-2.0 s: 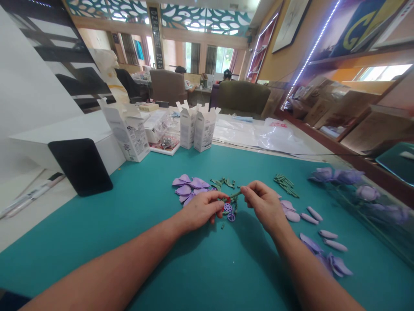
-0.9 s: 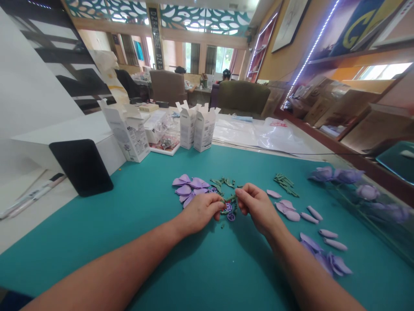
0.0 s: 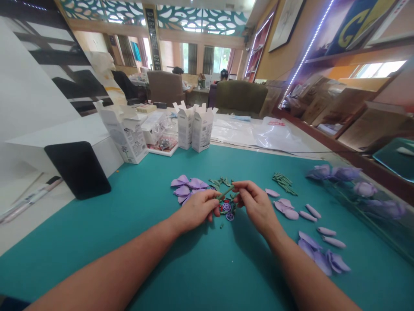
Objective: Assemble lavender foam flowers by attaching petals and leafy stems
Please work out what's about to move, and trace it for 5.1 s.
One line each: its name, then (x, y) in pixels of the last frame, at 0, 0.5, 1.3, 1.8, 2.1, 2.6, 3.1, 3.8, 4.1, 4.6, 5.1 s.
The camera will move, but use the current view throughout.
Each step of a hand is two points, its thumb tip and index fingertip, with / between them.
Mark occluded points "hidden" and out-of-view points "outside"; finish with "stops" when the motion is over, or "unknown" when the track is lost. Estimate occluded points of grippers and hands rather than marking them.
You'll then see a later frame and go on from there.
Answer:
green plastic flower stem: (224, 194) (223, 195) (216, 187) (217, 188) (218, 189) (219, 191) (220, 192) (221, 194) (221, 196) stops
left hand: (219, 203)/(225, 204) (217, 203)/(224, 197) (215, 190)/(217, 196) (217, 191)/(217, 198) (217, 193)/(218, 200) (218, 194)/(218, 202) (219, 194)/(219, 203) (220, 198)/(220, 205) (219, 199)/(219, 207) (218, 199)/(222, 201) (220, 201)/(224, 202)
right hand: (239, 188)/(233, 186) (239, 190)/(231, 187) (238, 203)/(229, 204) (238, 202)/(227, 201) (239, 198)/(232, 199) (238, 201)/(233, 203) (235, 203)/(232, 204) (234, 202)/(234, 205) (237, 202)/(235, 203) (234, 194)/(231, 194) (232, 197)/(230, 198)

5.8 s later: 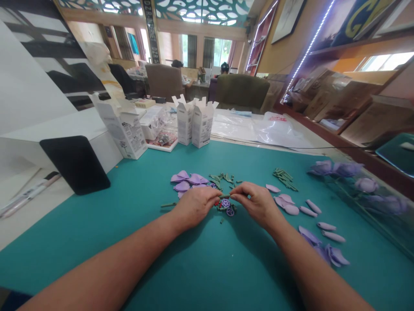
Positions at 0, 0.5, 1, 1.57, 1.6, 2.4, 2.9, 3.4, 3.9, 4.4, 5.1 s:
green plastic flower stem: (223, 197) (223, 197) (223, 197) (224, 197) (224, 197) (220, 190) (217, 190) (217, 191) (202, 205) (202, 205) (218, 191)
small red connector pin: (230, 195) (229, 196) (230, 194) (230, 194) (230, 194) (226, 186) (225, 185) (225, 185) (223, 181) (222, 180) (225, 187)
left hand: (220, 199)/(223, 200) (220, 199)/(223, 202) (221, 198)/(223, 205) (221, 198)/(223, 206) (221, 198)/(223, 206) (215, 194)/(222, 189) (216, 199)/(223, 187) (218, 199)/(224, 185) (216, 198)/(222, 182) (215, 197)/(222, 182) (217, 196)/(225, 186)
right hand: (233, 194)/(231, 197) (230, 195)/(229, 197) (231, 193)/(230, 196) (231, 192)/(230, 196) (231, 192)/(230, 196) (238, 201)/(231, 203) (236, 203)/(232, 206) (238, 204)/(234, 206) (236, 193)/(227, 192) (231, 200)/(221, 198) (232, 191)/(233, 191)

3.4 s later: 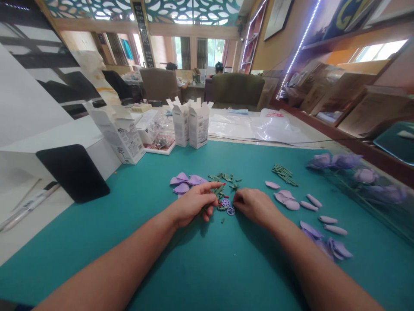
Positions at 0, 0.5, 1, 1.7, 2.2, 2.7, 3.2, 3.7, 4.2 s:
green plastic flower stem: (216, 191) (202, 207) (201, 206) (217, 191) (220, 192) (220, 193) (222, 197) stops
small red connector pin: (224, 185) (221, 181) (220, 180) (224, 187) (226, 190) (227, 190) (228, 193) hidden hidden
left hand: (217, 199)/(223, 185) (215, 198)/(221, 182) (214, 197)/(221, 182) (216, 196)/(223, 186) (217, 196)/(225, 191) (218, 197)/(226, 195) (221, 200)/(225, 208) (221, 201)/(220, 213) (222, 201)/(221, 211)
right hand: (238, 202)/(235, 205) (235, 192)/(227, 192) (231, 199)/(221, 198) (231, 191)/(232, 190) (232, 189)/(229, 187) (232, 189)/(232, 189) (232, 192)/(231, 192) (231, 194)/(230, 195) (227, 194)/(228, 195)

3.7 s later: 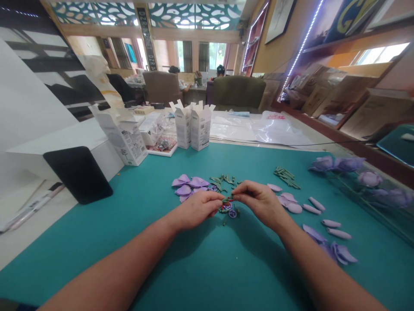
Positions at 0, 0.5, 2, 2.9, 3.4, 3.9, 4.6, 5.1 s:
green plastic flower stem: (225, 200) (225, 200) (213, 182) (212, 186) (212, 187) (213, 187) (215, 187) (216, 189)
left hand: (223, 204)/(222, 215) (224, 203)/(223, 213) (207, 189)/(215, 185) (208, 190)/(217, 186) (208, 191)/(217, 185) (209, 191)/(218, 187) stops
right hand: (233, 196)/(232, 197) (229, 196)/(230, 197) (239, 192)/(229, 192) (231, 197)/(223, 181) (237, 198)/(225, 182) (246, 197)/(231, 187) (249, 196)/(234, 188) (250, 197)/(238, 188)

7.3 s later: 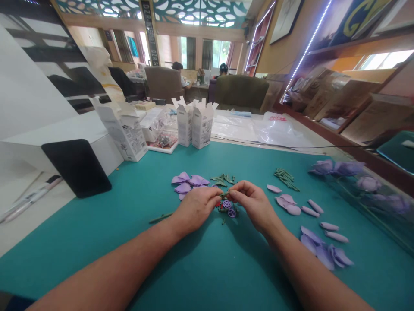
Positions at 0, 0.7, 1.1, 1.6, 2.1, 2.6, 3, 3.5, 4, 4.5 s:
green plastic flower stem: (223, 194) (220, 192) (216, 191) (194, 215) (193, 217) (195, 219) (198, 216) (219, 196) stops
left hand: (221, 197)/(224, 202) (217, 197)/(225, 191) (217, 200)/(222, 185) (215, 198)/(221, 182) (212, 201)/(220, 182) (215, 200)/(222, 185) (219, 199)/(224, 187) (221, 202)/(227, 193) (222, 204)/(227, 194) (222, 202)/(225, 197)
right hand: (228, 192)/(231, 193) (255, 174)/(251, 175) (254, 176)/(251, 175) (243, 186)/(236, 184) (237, 194)/(224, 189) (235, 196)/(229, 196) (235, 195)/(234, 199) (233, 190)/(233, 192) (231, 190)/(232, 193) (228, 194)/(229, 199)

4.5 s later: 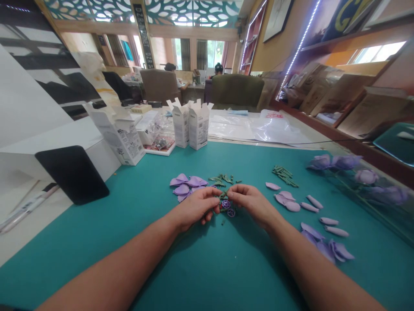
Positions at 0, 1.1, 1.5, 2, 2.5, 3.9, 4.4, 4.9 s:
green plastic flower stem: (221, 197) (222, 199) (221, 198) (215, 190) (215, 192) (222, 200) stops
left hand: (221, 203)/(223, 198) (220, 203)/(226, 192) (219, 203)/(225, 193) (213, 198)/(219, 186) (215, 199)/(221, 188) (221, 207)/(227, 197) stops
right hand: (226, 194)/(227, 198) (224, 197)/(228, 202) (225, 194)/(228, 200) (242, 194)/(241, 199) (245, 215)/(239, 217) (234, 196)/(235, 200) (228, 194)/(230, 197) (225, 195)/(231, 200)

